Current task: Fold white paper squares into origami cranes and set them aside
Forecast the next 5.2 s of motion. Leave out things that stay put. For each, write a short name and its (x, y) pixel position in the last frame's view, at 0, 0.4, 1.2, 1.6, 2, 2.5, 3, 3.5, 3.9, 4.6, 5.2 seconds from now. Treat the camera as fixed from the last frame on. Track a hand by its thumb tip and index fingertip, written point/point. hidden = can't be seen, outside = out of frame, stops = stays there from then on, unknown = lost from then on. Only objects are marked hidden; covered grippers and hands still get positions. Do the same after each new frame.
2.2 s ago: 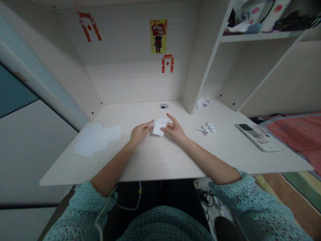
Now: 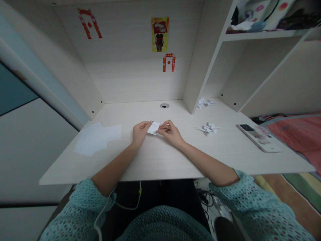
white origami paper square: (154, 128) (156, 128) (160, 130) (160, 131) (159, 130) (159, 129) (159, 129) (160, 126) (162, 128) (159, 124) (152, 121)
left hand: (153, 122)/(153, 123) (155, 125)/(155, 125) (160, 131)/(160, 130) (160, 130)/(160, 130) (159, 129)/(159, 130) (160, 130)/(159, 130) (160, 129)/(160, 131) (157, 128)/(156, 131) (161, 132)/(160, 136) (159, 128)/(160, 130) (154, 125)/(155, 130)
right hand: (157, 132)/(160, 127) (158, 134)/(159, 129) (161, 128)/(160, 128) (161, 128)/(160, 128) (160, 129)/(162, 131) (163, 126)/(163, 131) (163, 125)/(162, 129) (165, 124)/(163, 127) (166, 124)/(165, 126) (160, 129)/(162, 131) (167, 122)/(163, 125)

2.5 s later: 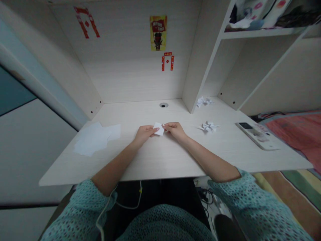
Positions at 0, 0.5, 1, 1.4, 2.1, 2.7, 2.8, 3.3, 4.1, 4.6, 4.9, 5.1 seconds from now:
white origami paper square: (159, 129) (159, 128) (159, 126) (161, 127) (159, 123) (152, 120) (155, 122) (162, 128) (163, 133) (160, 132) (158, 132) (159, 125)
left hand: (159, 129)/(159, 129) (160, 129)/(160, 130) (157, 127)/(155, 131) (160, 131)/(159, 135) (158, 127)/(160, 130) (154, 125)/(154, 129) (155, 126)/(155, 130) (159, 129)/(159, 130) (158, 131)/(158, 131) (156, 129)/(155, 131) (157, 128)/(157, 128) (157, 127)/(157, 126)
right hand: (162, 125)/(162, 130) (163, 125)/(162, 128) (164, 123)/(163, 126) (165, 123)/(165, 126) (160, 128)/(161, 130) (167, 121)/(163, 124) (167, 121)/(164, 119) (162, 128)/(160, 123) (163, 128)/(159, 129) (161, 129)/(158, 123) (161, 130)/(160, 125) (163, 126)/(160, 122)

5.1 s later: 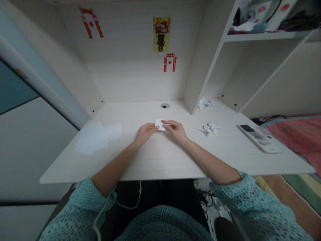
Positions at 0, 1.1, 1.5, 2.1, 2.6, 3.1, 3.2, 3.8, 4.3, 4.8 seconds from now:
left hand: (158, 127)/(158, 127) (157, 126)/(158, 126) (157, 126)/(159, 126) (159, 126)/(158, 120) (158, 127)/(157, 122) (158, 125)/(157, 123) (157, 125)/(157, 122) stops

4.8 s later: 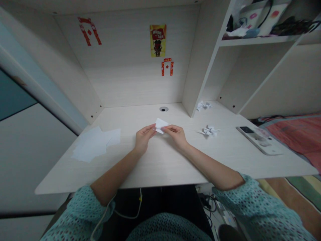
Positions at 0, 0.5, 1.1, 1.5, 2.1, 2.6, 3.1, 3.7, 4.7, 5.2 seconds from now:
white origami paper square: (161, 125) (160, 126) (161, 126) (161, 127) (160, 127) (162, 128) (161, 127) (160, 129) (163, 134) (159, 128)
left hand: (155, 129)/(155, 125) (158, 130)/(156, 126) (159, 131)/(157, 126) (158, 130)/(156, 125) (161, 132)/(162, 132) (161, 133)/(163, 133) (160, 133)/(162, 135) (159, 131)/(161, 134) (161, 134)/(161, 134) (160, 132)/(154, 124)
right hand: (163, 130)/(163, 129) (163, 130)/(163, 129) (163, 129)/(163, 129) (164, 129)/(169, 129) (163, 130)/(171, 130) (165, 128)/(174, 128) (161, 133)/(166, 125) (164, 130)/(163, 123) (164, 130)/(160, 125) (165, 128)/(163, 126)

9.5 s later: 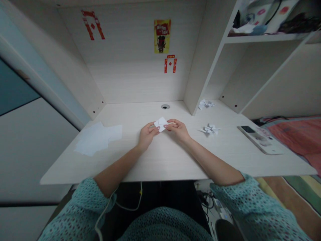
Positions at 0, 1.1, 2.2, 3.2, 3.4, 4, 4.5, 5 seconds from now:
right hand: (166, 127)/(168, 123) (164, 129)/(163, 123) (162, 129)/(162, 129) (165, 128)/(164, 125) (165, 128)/(164, 126) (163, 128)/(163, 126) (163, 128)/(164, 126) (164, 128)/(167, 126)

